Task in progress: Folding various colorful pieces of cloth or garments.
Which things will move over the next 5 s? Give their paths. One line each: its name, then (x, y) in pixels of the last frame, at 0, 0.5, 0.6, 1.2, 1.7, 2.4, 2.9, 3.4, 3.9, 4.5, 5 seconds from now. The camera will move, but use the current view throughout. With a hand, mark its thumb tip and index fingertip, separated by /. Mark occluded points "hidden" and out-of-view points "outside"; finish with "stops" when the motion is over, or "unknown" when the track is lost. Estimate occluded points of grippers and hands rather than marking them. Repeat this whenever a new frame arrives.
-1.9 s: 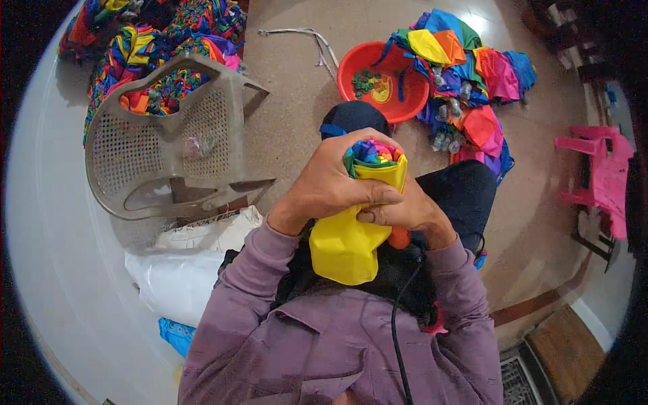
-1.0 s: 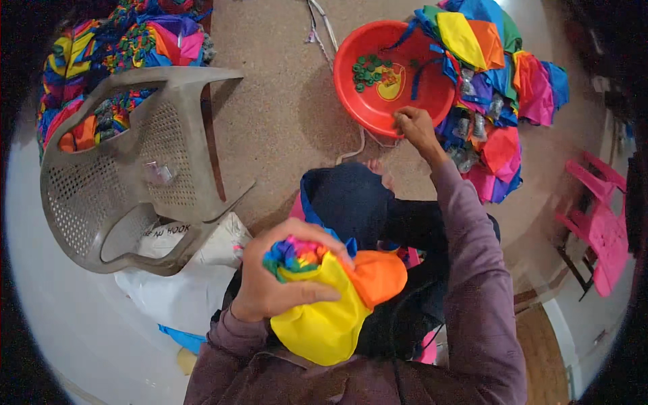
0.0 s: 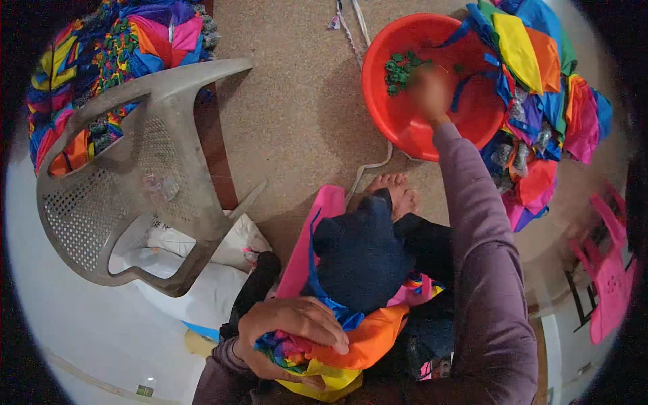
rainbow fabric bundle with yellow outer panel: (329, 356) (330, 360) (328, 361) (337, 377) (358, 390) outside outside outside outside outside outside
small green plastic cap: hidden (419, 95) (424, 101) (417, 146) (445, 247) outside outside outside hidden hidden hidden
left hand: (322, 385)/(336, 346) (330, 383)/(337, 338) (332, 380)/(338, 336) (366, 374)/(363, 340) (399, 396)/(401, 382) outside outside outside outside outside outside
right hand: (413, 82)/(417, 71) (413, 97)/(420, 89) (417, 104)/(423, 100) (414, 149)/(418, 139) (437, 256)/(444, 237) outside outside outside outside outside outside

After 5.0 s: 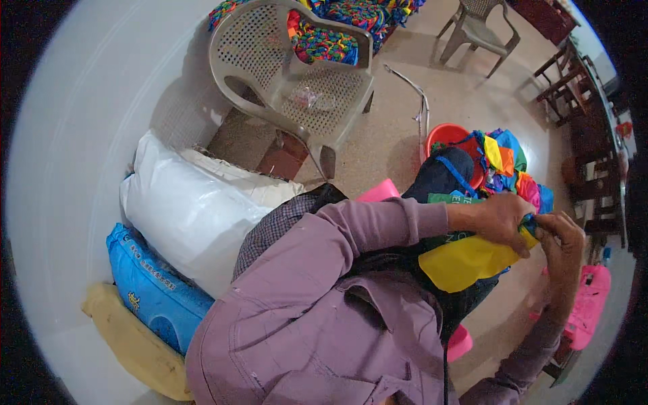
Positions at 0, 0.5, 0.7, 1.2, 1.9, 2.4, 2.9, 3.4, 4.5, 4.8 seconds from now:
left hand: (521, 259)/(524, 231) (518, 262)/(523, 231) (518, 262)/(523, 231) (518, 264)/(524, 233) (520, 265)/(524, 235) (520, 267)/(526, 240) (518, 268)/(531, 246) (520, 269)/(523, 240) stops
right hand: (540, 234)/(541, 221) (538, 233)/(543, 225) (538, 232)/(544, 225) (537, 233)/(545, 230) (535, 232)/(544, 234) (533, 226)/(545, 240) (535, 219)/(544, 242) (540, 241)/(544, 239) (536, 246)/(539, 242) (533, 241)/(540, 245)

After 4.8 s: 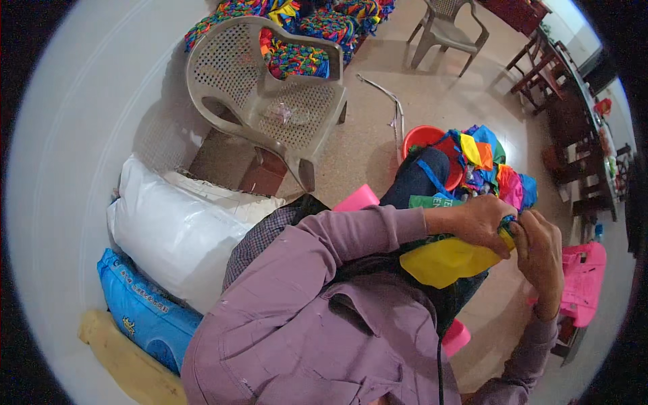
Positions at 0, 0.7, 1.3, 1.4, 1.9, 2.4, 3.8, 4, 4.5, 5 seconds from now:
rainbow fabric bundle with yellow outer panel: (456, 253) (458, 254) (461, 248) (463, 247) (462, 249) (463, 248) (468, 269) (470, 268) (471, 267) (471, 261)
small green plastic cap: hidden hidden (506, 220) (510, 223) (506, 223) (508, 220) hidden hidden (512, 255) (509, 235)
left hand: (506, 258)/(507, 230) (498, 260)/(508, 242) (500, 258)/(508, 230) (501, 257)/(506, 230) (501, 260)/(505, 233) (499, 255)/(502, 229) (495, 280)/(502, 269) (499, 279)/(505, 267) (497, 277)/(505, 265) (499, 270)/(505, 259)
right hand: (515, 227)/(523, 229) (507, 222)/(522, 235) (510, 228)/(522, 226) (513, 233)/(524, 229) (507, 236)/(515, 229) (507, 225)/(520, 222) (512, 264)/(514, 267) (511, 263)/(516, 265) (512, 265)/(519, 259) (513, 252)/(518, 253)

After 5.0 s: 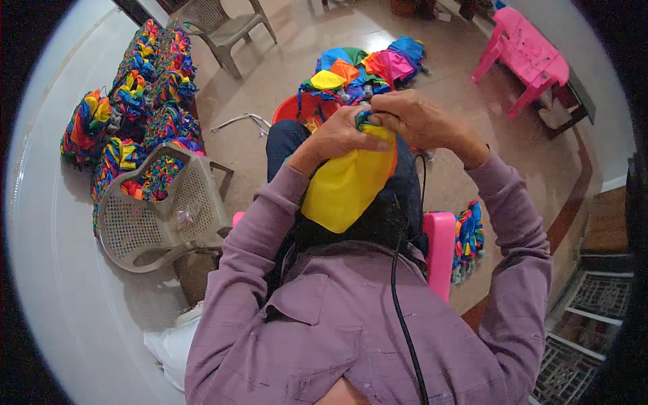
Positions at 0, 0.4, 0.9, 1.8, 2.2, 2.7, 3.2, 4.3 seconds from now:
rainbow fabric bundle with yellow outer panel: (350, 174) (350, 163) (329, 156) (316, 140) (322, 145) (331, 154) (321, 153) (325, 152)
small green plastic cap: (363, 113) (348, 107) (333, 100) (324, 100) (329, 102) (334, 102) hidden hidden
left hand: (387, 147)/(385, 132) (380, 130)/(380, 116) (351, 116)/(349, 110) (340, 113)/(340, 107) (346, 116)/(346, 110) (356, 124)/(352, 115) (347, 120)/(345, 112) (351, 124)/(349, 116)
right hand: (376, 122)/(384, 115) (368, 107)/(373, 100) (341, 105)/(343, 98) (333, 100)/(330, 95) (337, 101)/(339, 97) (340, 103)/(344, 96) (326, 106)/(337, 98) (335, 109)/(343, 99)

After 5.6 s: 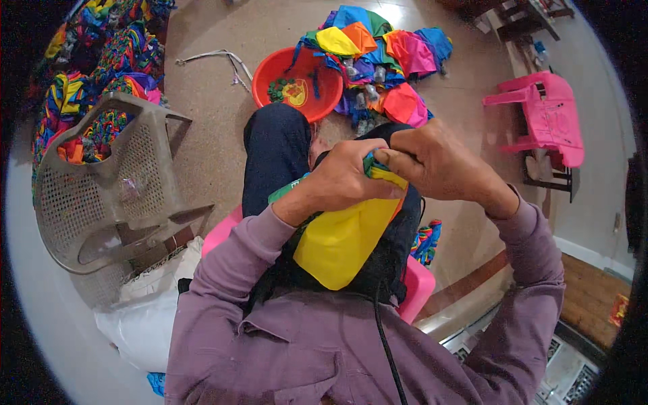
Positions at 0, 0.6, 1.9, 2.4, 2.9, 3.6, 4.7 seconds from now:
right hand: (383, 158)/(409, 161) (383, 152)/(412, 161) (394, 169)/(409, 162) (388, 167)/(415, 169) (392, 166)/(409, 155) (402, 179)/(410, 167) (389, 169)/(413, 160)

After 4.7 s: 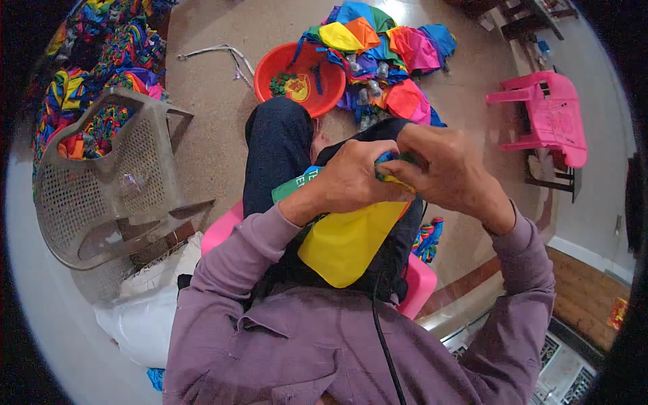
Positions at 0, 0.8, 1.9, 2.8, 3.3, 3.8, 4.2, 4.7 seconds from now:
rainbow fabric bundle with yellow outer panel: (357, 225) (358, 224) (355, 223) (341, 192) (350, 204) (352, 220) (357, 222) (361, 220)
small green plastic cap: (403, 159) hidden hidden (370, 125) (386, 135) (389, 155) (392, 159) hidden
left hand: (413, 198)/(400, 167) (408, 201)/(404, 168) (408, 197)/(403, 167) (388, 162)/(381, 136) (393, 178)/(388, 154) (401, 200)/(396, 172) (404, 200)/(398, 175) (410, 196)/(400, 167)
right hand: (392, 165)/(417, 156) (395, 168)/(424, 162) (397, 158)/(419, 157) (350, 201)/(346, 175) (412, 159)/(411, 139) (407, 167)/(411, 151) (403, 166)/(420, 158) (402, 159)/(423, 155)

